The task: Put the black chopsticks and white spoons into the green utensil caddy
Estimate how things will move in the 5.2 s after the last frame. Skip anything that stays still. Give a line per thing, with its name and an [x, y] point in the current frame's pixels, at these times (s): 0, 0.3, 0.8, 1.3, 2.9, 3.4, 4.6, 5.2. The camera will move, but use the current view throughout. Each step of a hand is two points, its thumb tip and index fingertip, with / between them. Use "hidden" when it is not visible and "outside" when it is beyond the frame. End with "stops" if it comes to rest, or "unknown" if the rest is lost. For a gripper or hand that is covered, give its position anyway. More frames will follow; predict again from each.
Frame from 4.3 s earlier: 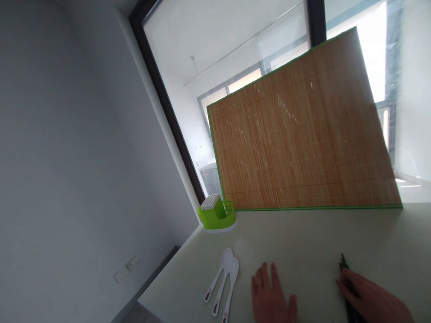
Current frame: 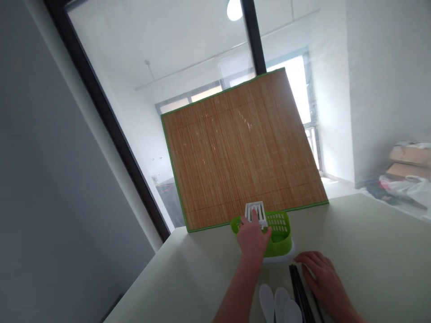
green utensil caddy: [267, 235] [278, 238] [271, 240] stops
pair of black chopsticks: [316, 303] [316, 303] [316, 303] [316, 303] hidden [331, 276] [234, 201] [251, 217]
left hand: [267, 228]/[252, 211] [287, 233]/[268, 212] [259, 282]/[258, 280] [264, 300]/[263, 291] [253, 285]/[250, 267] [256, 287]/[258, 273] [234, 201]/[233, 200] [250, 210]/[248, 211]
right hand: [303, 266]/[295, 263] [304, 265]/[297, 263] [308, 269]/[303, 270] [307, 273]/[304, 275] unknown

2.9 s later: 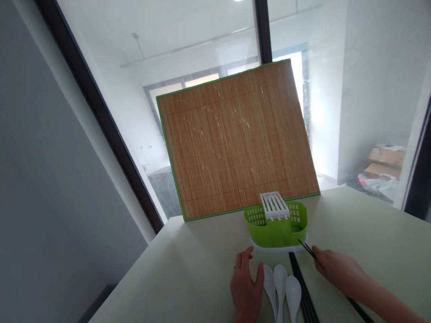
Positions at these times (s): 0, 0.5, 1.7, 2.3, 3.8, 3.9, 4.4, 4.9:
pair of black chopsticks: hidden [331, 252] [243, 186] [253, 204] stops
pair of black chopsticks: [304, 290] [304, 290] [304, 290] [304, 290] [303, 285] [303, 286] [322, 283] [323, 271]
left hand: [256, 265]/[252, 249] [260, 266]/[261, 255] [243, 186]/[240, 186] [252, 198]/[249, 199] [229, 250]/[229, 243] [231, 250]/[231, 243] [233, 252]/[233, 244] [233, 253]/[234, 244]

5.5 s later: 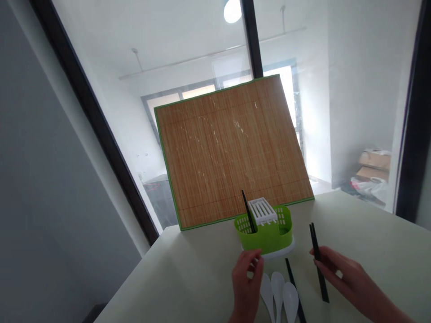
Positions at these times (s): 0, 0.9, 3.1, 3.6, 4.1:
pair of black chopsticks: [319, 263] [304, 255] [246, 213] stops
pair of black chopsticks: [296, 291] [296, 291] hidden hidden [320, 265]
left hand: [260, 261]/[262, 254] [300, 246]/[302, 241] [215, 234]/[215, 229] [216, 229]/[217, 223] [249, 236]/[251, 231]
right hand: [320, 266]/[313, 259] [320, 276]/[311, 264] unknown

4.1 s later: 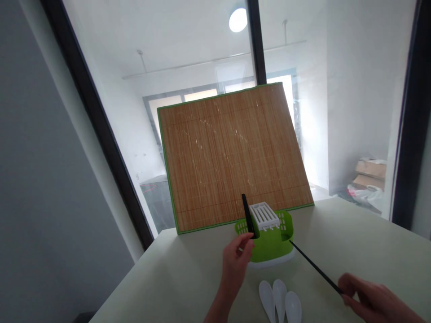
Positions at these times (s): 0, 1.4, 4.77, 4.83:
pair of black chopsticks: [321, 272] [296, 260] [246, 218] [246, 218]
left hand: [251, 241]/[252, 236] [301, 253]/[304, 251] [248, 204]/[248, 206] [248, 204]/[248, 206]
right hand: [342, 298]/[344, 302] [310, 292]/[301, 288] unknown

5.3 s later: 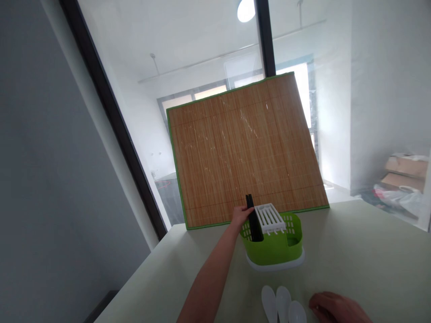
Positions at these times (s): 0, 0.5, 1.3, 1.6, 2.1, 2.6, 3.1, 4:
white spoon: [269, 305] [269, 305] [261, 304] [275, 285] [301, 279] [245, 213] [247, 227] [248, 233]
left hand: [255, 205]/[255, 210] [240, 213]/[238, 212] [253, 270]/[255, 274] [266, 255]/[268, 254] [286, 257]/[292, 249] [235, 196]/[236, 196] [243, 217]/[242, 219] [262, 273]/[264, 276]

